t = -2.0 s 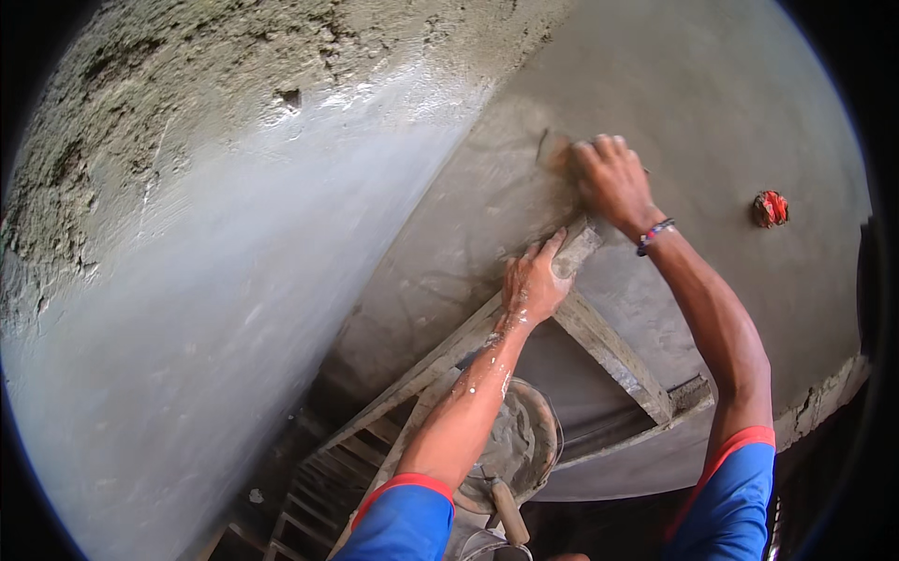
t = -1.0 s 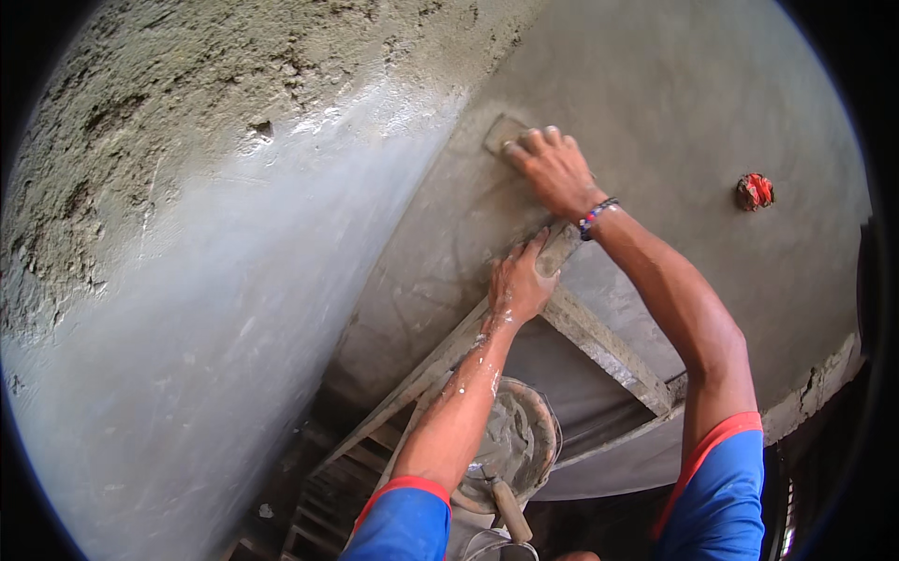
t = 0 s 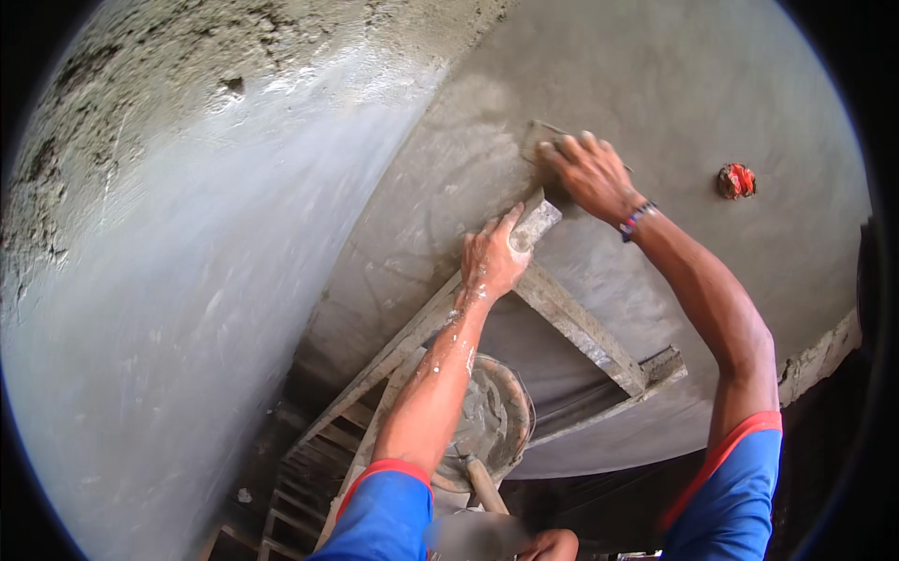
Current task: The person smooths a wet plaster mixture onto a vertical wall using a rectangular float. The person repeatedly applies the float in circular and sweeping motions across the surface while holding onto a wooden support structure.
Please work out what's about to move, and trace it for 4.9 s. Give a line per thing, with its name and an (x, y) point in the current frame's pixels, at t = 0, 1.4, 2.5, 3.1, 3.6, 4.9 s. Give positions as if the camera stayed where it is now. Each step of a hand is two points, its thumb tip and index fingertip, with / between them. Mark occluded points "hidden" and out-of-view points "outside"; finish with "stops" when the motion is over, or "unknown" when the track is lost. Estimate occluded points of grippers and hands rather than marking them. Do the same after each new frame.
rectangular wooden plastering float: (573, 164) (571, 121) (547, 158) (542, 135) (601, 175) (552, 143)
right hand: (572, 163)/(555, 140) (565, 129)/(553, 104) (544, 157)/(528, 136) (535, 137)/(513, 124) (599, 181)/(575, 157) (543, 142)/(530, 130)

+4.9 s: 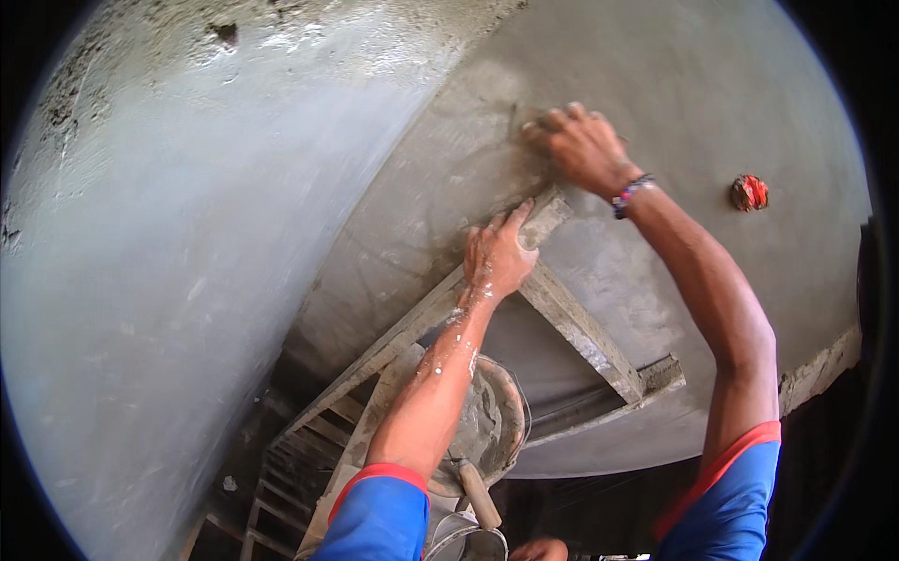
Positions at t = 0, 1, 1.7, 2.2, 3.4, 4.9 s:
rectangular wooden plastering float: (565, 137) (647, 290) (657, 272) (638, 253) hidden (614, 293)
right hand: (555, 135)/(542, 122) (648, 296)/(629, 269) (648, 280)/(657, 249) (633, 260)/(633, 229) (425, 553)/(425, 548) (613, 291)/(600, 263)

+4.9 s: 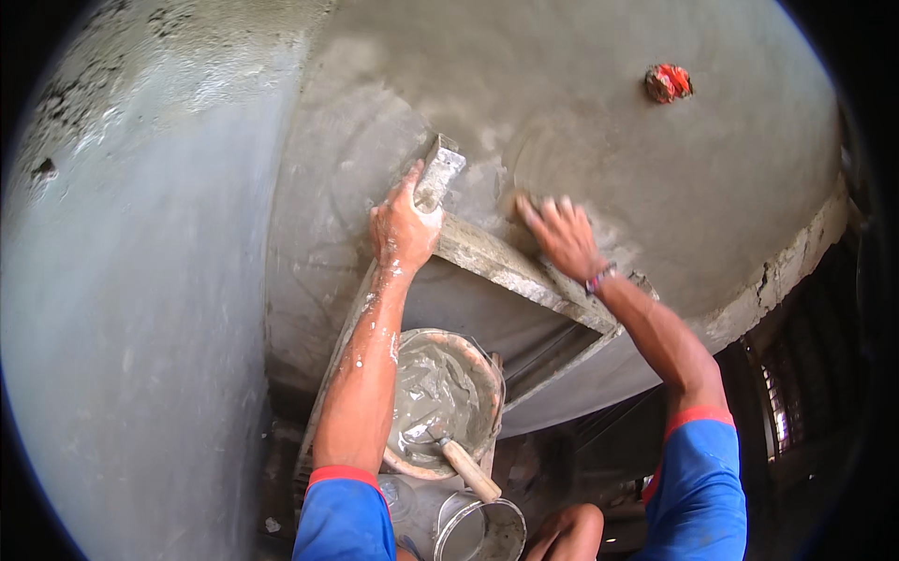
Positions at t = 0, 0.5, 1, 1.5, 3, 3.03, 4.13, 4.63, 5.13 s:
rectangular wooden plastering float: (549, 227) (547, 216) (552, 222) (529, 175) (526, 116) (530, 142) (568, 84) (584, 55) (576, 94)
right hand: (548, 225)/(524, 201) (547, 211)/(525, 186) (551, 228)/(527, 205) (529, 184)/(508, 156) (519, 116)/(499, 87) (527, 141)/(506, 111) (570, 91)/(562, 59) (580, 66)/(576, 34) (572, 101)/(555, 64)

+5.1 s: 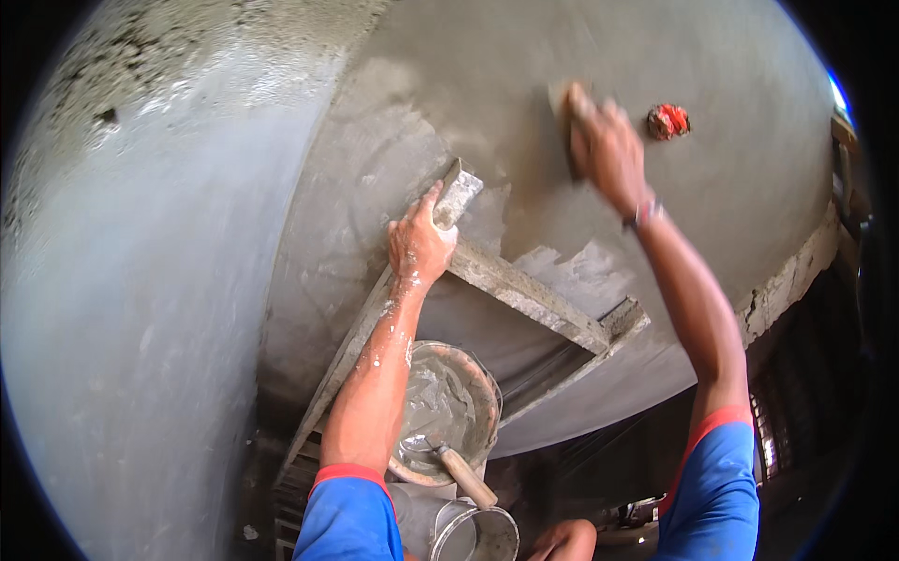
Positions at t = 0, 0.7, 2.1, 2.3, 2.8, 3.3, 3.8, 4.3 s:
rectangular wooden plastering float: (580, 129) (559, 84) (581, 286) (648, 184) (646, 226) (593, 186) (569, 123) (563, 80)
right hand: (576, 136)/(564, 101) (556, 93)/(550, 61) (587, 283)/(571, 261) (640, 197)/(643, 169) (637, 230)/(637, 205) (585, 197)/(578, 169) (562, 139)/(560, 109) (554, 97)/(549, 67)

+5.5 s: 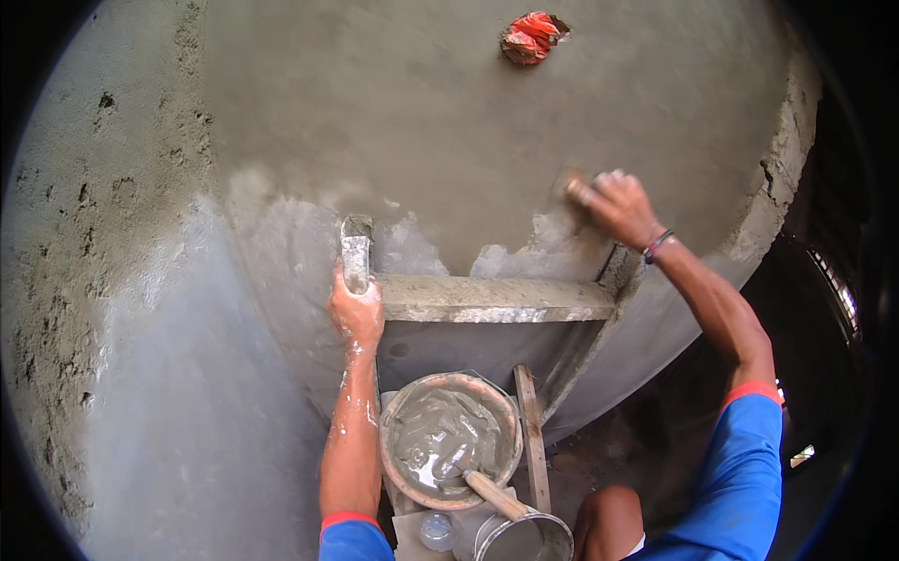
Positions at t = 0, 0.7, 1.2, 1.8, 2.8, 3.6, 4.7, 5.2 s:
rectangular wooden plastering float: (591, 196) (524, 175) (528, 197) (558, 167) (518, 147) (513, 170) (578, 132) (575, 190)
left hand: (367, 281)/(340, 260) (354, 283)/(330, 269) (352, 286)/(326, 275) (357, 289)/(333, 279) (365, 232)/(346, 207) (343, 238)/(342, 218) (336, 245)/(344, 223) (333, 242)/(340, 224)
right hand: (592, 196)/(567, 179) (531, 187)/(515, 160) (520, 194)/(506, 165) (548, 186)/(533, 156) (520, 172)/(518, 135) (518, 190)/(504, 158) (569, 151)/(577, 115) (564, 189)/(589, 169)

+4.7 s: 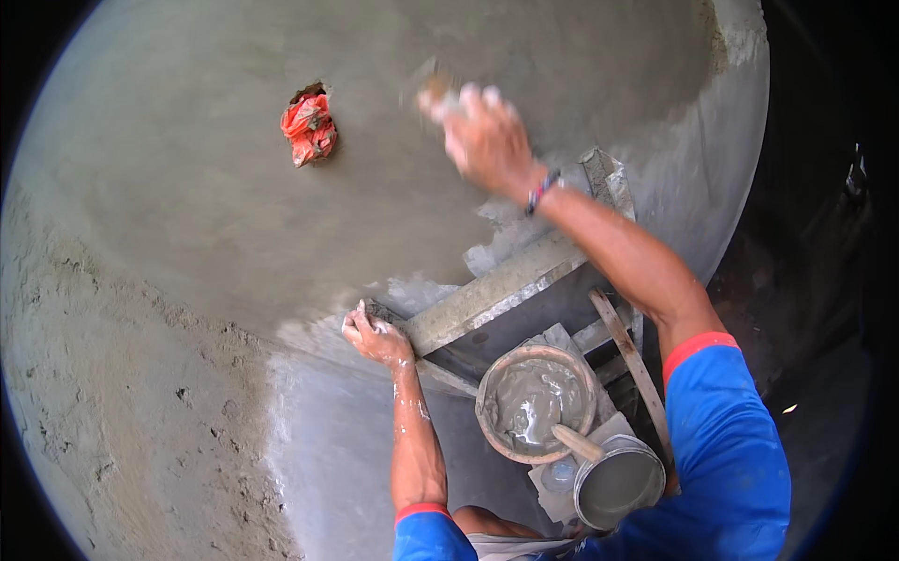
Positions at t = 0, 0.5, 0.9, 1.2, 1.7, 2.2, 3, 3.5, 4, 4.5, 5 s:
rectangular wooden plastering float: (451, 108) (500, 154) (452, 243) (448, 304) (659, 453) (608, 474) (501, 154) (448, 268) (462, 253) (491, 181) (511, 165)
right hand: (461, 129)/(433, 98) (490, 160)/(497, 123) (450, 239)/(482, 215) (459, 294)/(477, 259) (653, 464)/(628, 440) (619, 481)/(620, 477) (497, 168)/(524, 128) (448, 264)/(477, 238) (459, 247)/(495, 216) (483, 193)/(519, 161) (510, 174)/(550, 140)

